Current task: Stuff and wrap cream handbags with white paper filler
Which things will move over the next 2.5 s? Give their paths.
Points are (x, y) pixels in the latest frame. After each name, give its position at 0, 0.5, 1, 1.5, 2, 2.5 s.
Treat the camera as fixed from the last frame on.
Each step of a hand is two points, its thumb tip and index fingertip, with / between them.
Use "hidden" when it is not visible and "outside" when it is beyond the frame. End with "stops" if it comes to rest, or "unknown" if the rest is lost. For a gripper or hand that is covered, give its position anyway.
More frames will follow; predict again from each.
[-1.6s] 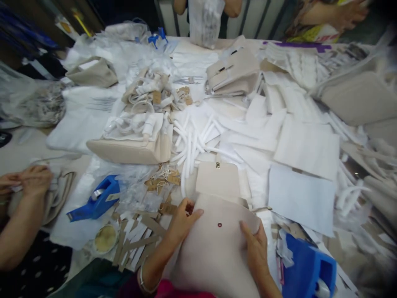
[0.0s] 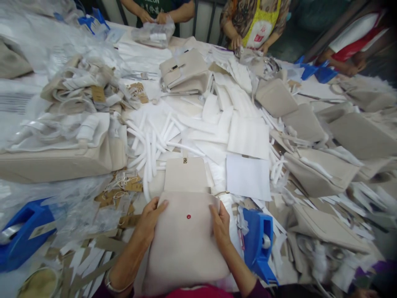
cream handbag with flap: (187, 230) (185, 225) (188, 220) (193, 227) (192, 230) (193, 244)
left hand: (169, 201)/(169, 201) (165, 200)/(162, 205) (165, 201)/(164, 193) (191, 220)/(197, 205) (190, 220)/(196, 208) (186, 215)/(190, 201)
right hand: (213, 206)/(212, 201) (208, 200)/(210, 189) (205, 192)/(208, 191) (209, 190)/(210, 180) (199, 203)/(195, 191) (198, 214)/(196, 200)

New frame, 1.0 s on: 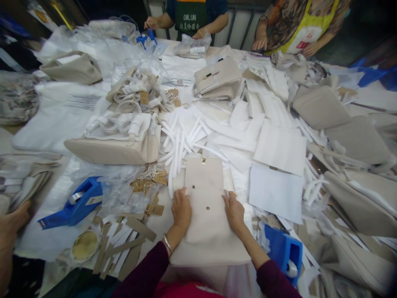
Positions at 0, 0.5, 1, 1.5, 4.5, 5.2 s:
cream handbag with flap: (208, 219) (209, 221) (207, 221) (206, 237) (209, 226) (209, 226)
left hand: (186, 197)/(187, 189) (210, 220)/(217, 207) (209, 220)/(216, 209) (205, 214)/(210, 202) unknown
right hand: (225, 196)/(228, 196) (230, 195)/(232, 186) (219, 206)/(216, 193) (217, 216)/(217, 202) (275, 209)/(272, 203) (272, 203)/(271, 203)

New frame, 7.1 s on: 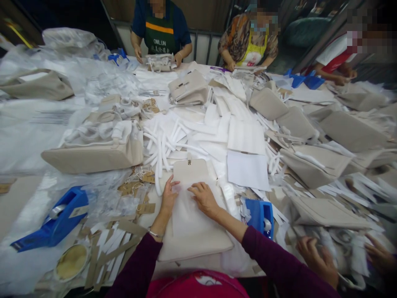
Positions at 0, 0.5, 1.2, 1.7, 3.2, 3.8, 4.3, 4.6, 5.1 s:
cream handbag with flap: (192, 222) (192, 222) (194, 215) (195, 214) (198, 196) (200, 205) (202, 214) (197, 217) (195, 219)
white tissue paper sheet: (191, 211) (189, 205) (192, 205) (194, 204) (203, 206) (201, 204) (200, 203) (194, 204) (192, 210)
white foam strip: hidden hidden hidden hidden hidden (285, 154) (301, 149) (187, 173) (188, 185)
left hand: (179, 193)/(172, 177) (176, 189)/(168, 178) (192, 190)/(190, 184) (192, 191)/(187, 185) (195, 194)/(195, 184) unknown
right hand: (193, 198)/(188, 191) (192, 192)/(190, 183) (195, 190)/(193, 183) (195, 190)/(196, 185) (196, 188)/(197, 184) (285, 162)/(284, 158) (285, 153)/(281, 153) (204, 175)/(200, 173) (192, 188)/(192, 189)

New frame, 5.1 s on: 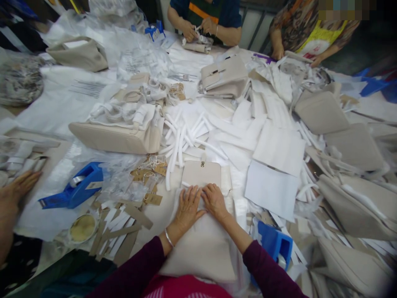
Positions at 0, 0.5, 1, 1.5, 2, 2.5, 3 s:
cream handbag with flap: (200, 232) (199, 231) (199, 229) (200, 234) (198, 237) (198, 244) (198, 246)
white tissue paper sheet: (198, 218) (200, 215) (203, 213) (206, 214) (198, 226) hidden hidden
left hand: (206, 210)/(202, 191) (204, 208)/(200, 190) (202, 216)/(203, 195) (203, 219)/(202, 198) (193, 228)/(197, 211) (185, 220)/(187, 208) (184, 222)/(179, 206)
right hand: (203, 194)/(203, 194) (200, 197)/(200, 194) (210, 174)/(207, 165) (195, 181)/(199, 177) (200, 223)/(202, 224) (195, 229)/(202, 228) (193, 233)/(201, 230)

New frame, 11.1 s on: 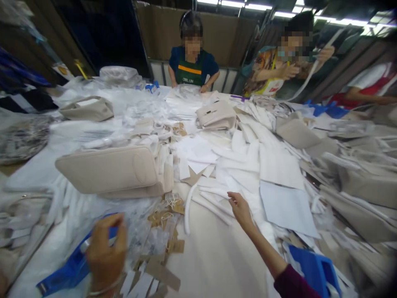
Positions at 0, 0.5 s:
left hand: (123, 230)/(121, 216) (189, 205)/(190, 202)
right hand: (232, 200)/(228, 195) (220, 214)/(217, 196)

